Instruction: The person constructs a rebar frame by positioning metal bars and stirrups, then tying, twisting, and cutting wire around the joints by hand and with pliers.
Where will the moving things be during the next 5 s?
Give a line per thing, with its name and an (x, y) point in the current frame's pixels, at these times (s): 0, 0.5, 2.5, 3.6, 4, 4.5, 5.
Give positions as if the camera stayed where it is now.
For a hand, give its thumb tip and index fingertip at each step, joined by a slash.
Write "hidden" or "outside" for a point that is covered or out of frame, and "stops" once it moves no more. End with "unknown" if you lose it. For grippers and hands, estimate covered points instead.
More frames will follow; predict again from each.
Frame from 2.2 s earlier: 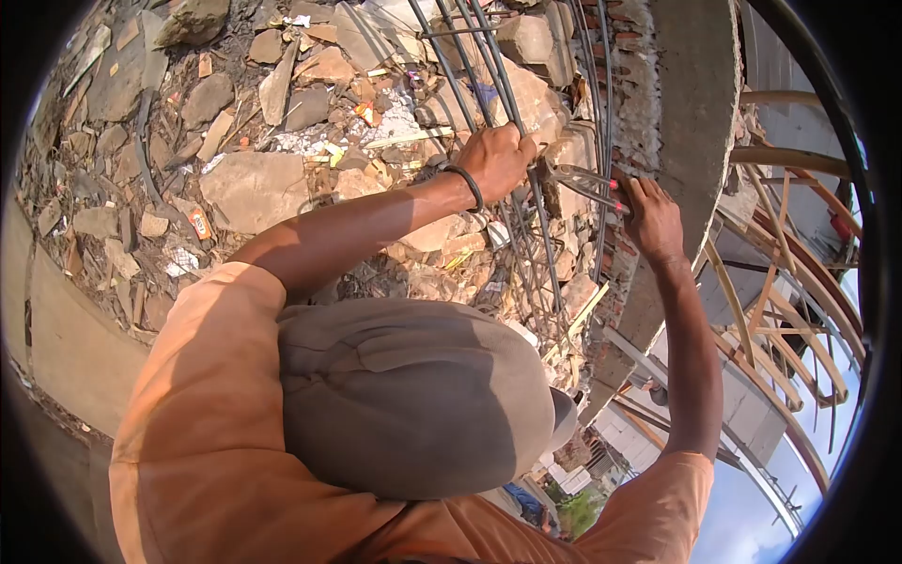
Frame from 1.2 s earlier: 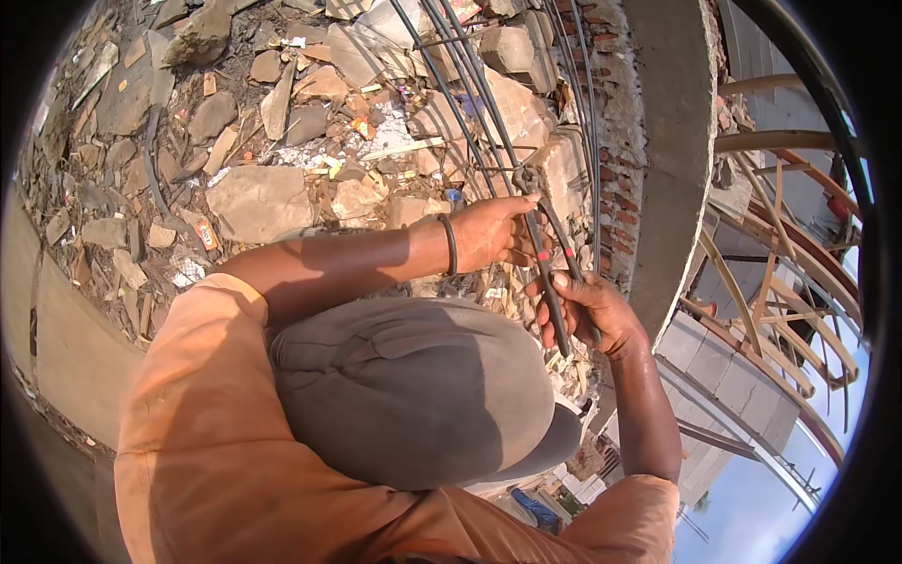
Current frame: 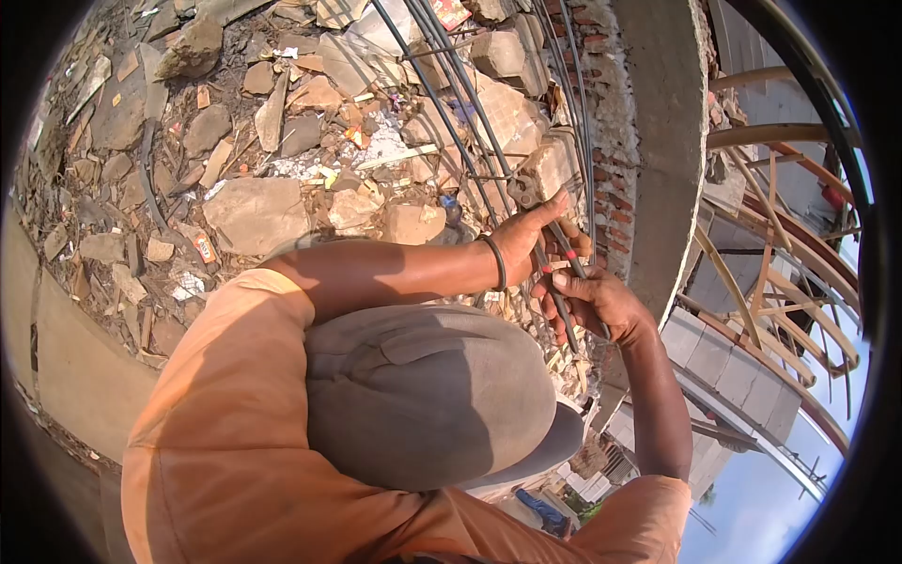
pliers with red-banded handles: (558, 259) (572, 270) hidden (460, 345) stops
thin piece of tie wire: hidden hidden hidden hidden (574, 317) (639, 365) (627, 316)
left hand: (558, 188)/(576, 225) (569, 202)/(592, 229) unknown
right hand: (556, 278)/(541, 285) (562, 283)/(562, 293) unknown

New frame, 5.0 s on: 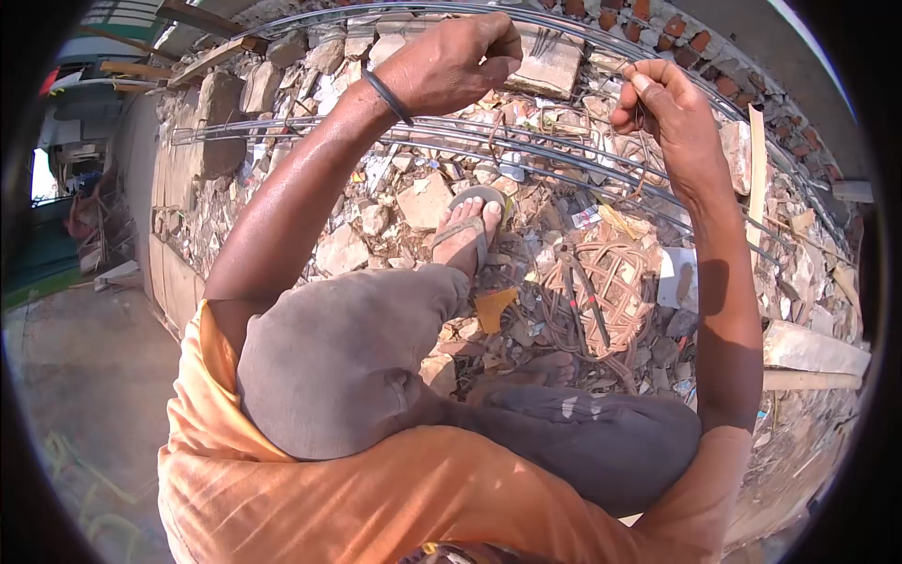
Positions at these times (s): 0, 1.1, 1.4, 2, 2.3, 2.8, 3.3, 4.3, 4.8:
thin piece of tie wire: (620, 73) (705, 126) (652, 183) (670, 262) (672, 250) (668, 248) (675, 244) (595, 81) (583, 52)
rebar frame with stirrups: (458, 141) (458, 141) (458, 141) (569, 160) (565, 156) (567, 155) (548, 144) (433, 127) (433, 127)
left hand: (517, 67)/(512, 51) (692, 151)/(661, 157) (658, 198)/(629, 194) (638, 204)/(652, 167) (637, 205)/(646, 165) (644, 194)/(650, 160) (625, 150)/(627, 144) (558, 70)/(543, 69) (346, 89)/(354, 81)
right hand: (638, 77)/(624, 79) (750, 130)/(717, 130) (668, 194)/(659, 201) (684, 265)/(674, 267) (679, 256)/(670, 256) (671, 258)/(664, 256) (683, 258)/(675, 251) (622, 97)/(611, 102) (598, 54)/(594, 63)

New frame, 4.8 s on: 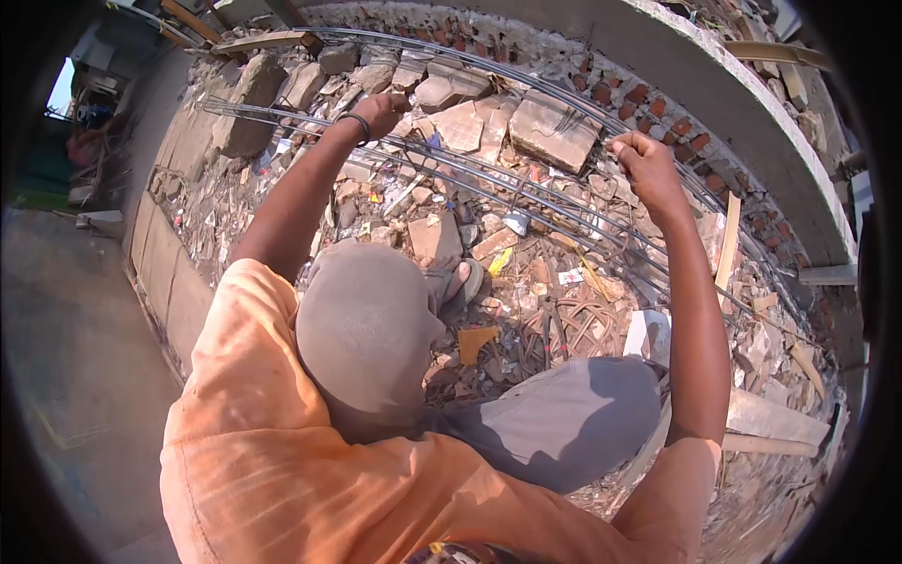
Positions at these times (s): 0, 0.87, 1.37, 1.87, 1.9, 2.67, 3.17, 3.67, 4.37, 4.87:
thin piece of tie wire: (606, 142) (644, 267) (646, 273) (423, 81) (420, 85) (396, 101) (399, 92) (468, 54) (458, 109) (430, 117)
rebar frame with stirrups: (472, 172) (477, 169) (443, 155) (411, 152) (409, 151) (375, 129) (379, 133) (401, 140) (418, 143) (418, 143)
left hand: (401, 116)/(408, 111) (414, 125)/(422, 121) (412, 129)/(414, 125) (404, 126)/(411, 124) (402, 125)/(407, 123) (336, 104)/(342, 104) (341, 101)/(350, 96) (341, 102)/(353, 94) (339, 104)/(358, 89) (376, 97)/(394, 89)
right hand: (617, 147)/(612, 152) (648, 271)/(643, 275) (650, 272)/(646, 276) (431, 80)/(434, 89) (426, 83)/(430, 91) (397, 100)/(401, 108) (405, 87)/(409, 93) (471, 52)/(476, 61) (468, 108)/(465, 111) (433, 125)/(435, 129)

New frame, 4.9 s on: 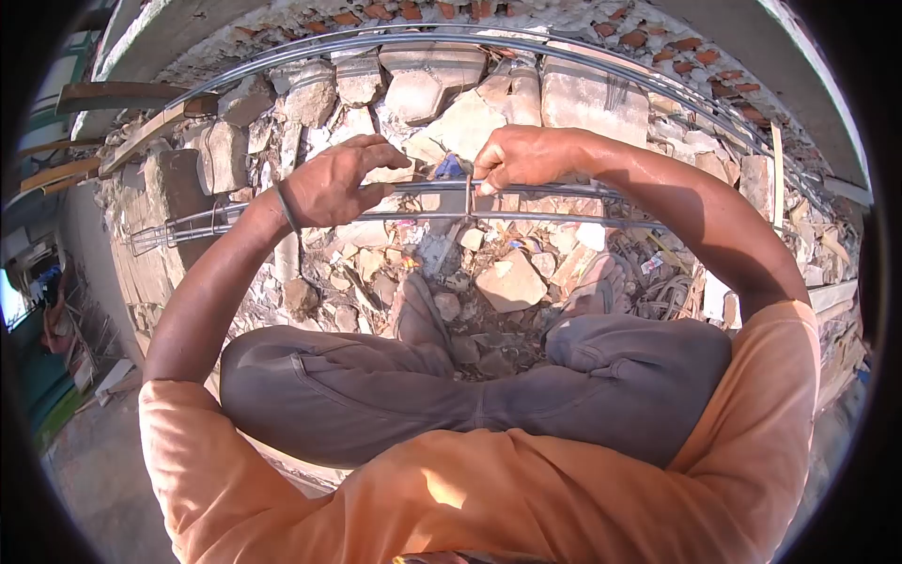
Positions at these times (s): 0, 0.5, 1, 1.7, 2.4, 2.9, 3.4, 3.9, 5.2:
left hand: (382, 191)/(400, 161) (457, 192)/(463, 166) (462, 201)/(464, 192) (457, 173)/(451, 174) (458, 159)/(452, 164) (438, 195)/(447, 172) (453, 193)/(460, 167) (460, 184)/(449, 182) (473, 190)/(465, 183)
right hand: (488, 193)/(483, 188) (501, 161)/(488, 167) (496, 185)/(488, 188) (481, 169)/(493, 162) (473, 179)/(477, 175) (472, 173)/(478, 167) (470, 169)/(474, 165) (477, 168)/(486, 167) (484, 185)/(487, 188)

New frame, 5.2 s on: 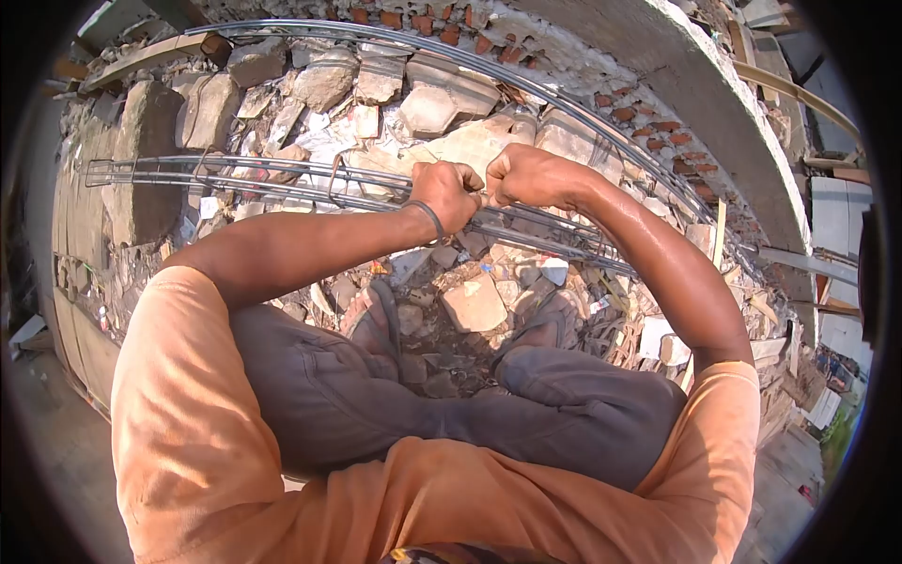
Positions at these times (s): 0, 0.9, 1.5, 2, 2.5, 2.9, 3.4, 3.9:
pliers with red-banded handles: hidden (605, 372) (600, 297) (569, 152) (531, 168) (530, 178) (529, 158) (547, 179)
left hand: (485, 201)/(476, 194) (466, 195)/(476, 189) (462, 195)/(478, 188) (463, 196)/(479, 176) (466, 190)/(485, 177) (466, 191)/(484, 178) (475, 185)/(487, 183) (474, 188)/(490, 184)
right hand: (503, 196)/(503, 200) (619, 372)/(623, 370) (614, 372)/(626, 361) (603, 168)/(595, 164) (568, 156)/(559, 156) (559, 189)/(560, 172) (560, 172)/(526, 137) (519, 171)/(571, 182)

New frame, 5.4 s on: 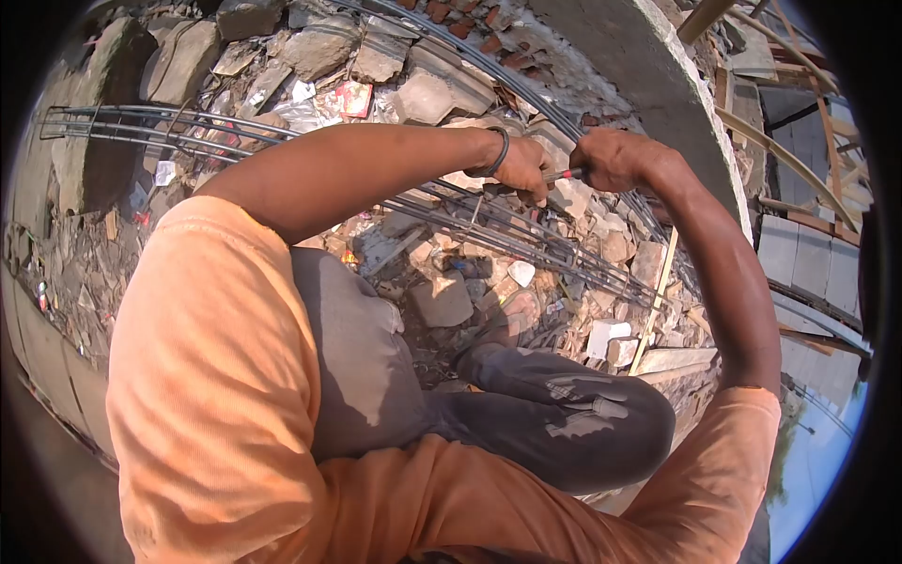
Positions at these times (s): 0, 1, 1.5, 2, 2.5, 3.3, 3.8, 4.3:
pliers with red-banded handles: (564, 176) (558, 205) (566, 183) (566, 182) (560, 203) (561, 166) (558, 200) (562, 191)
left hand: (539, 208)/(538, 195) (537, 219)/(534, 213) (560, 204)/(529, 203) (565, 196)/(543, 195) (534, 220)/(536, 197) (569, 190)/(553, 200) (544, 206)/(538, 199) (555, 204)/(562, 196)
right hand: (593, 176)/(585, 172) (564, 219)/(587, 215) (601, 189)/(583, 154) (609, 186)/(595, 177) (597, 218)/(587, 197) (599, 163)/(579, 139) (581, 215)/(578, 186) (614, 212)/(598, 212)

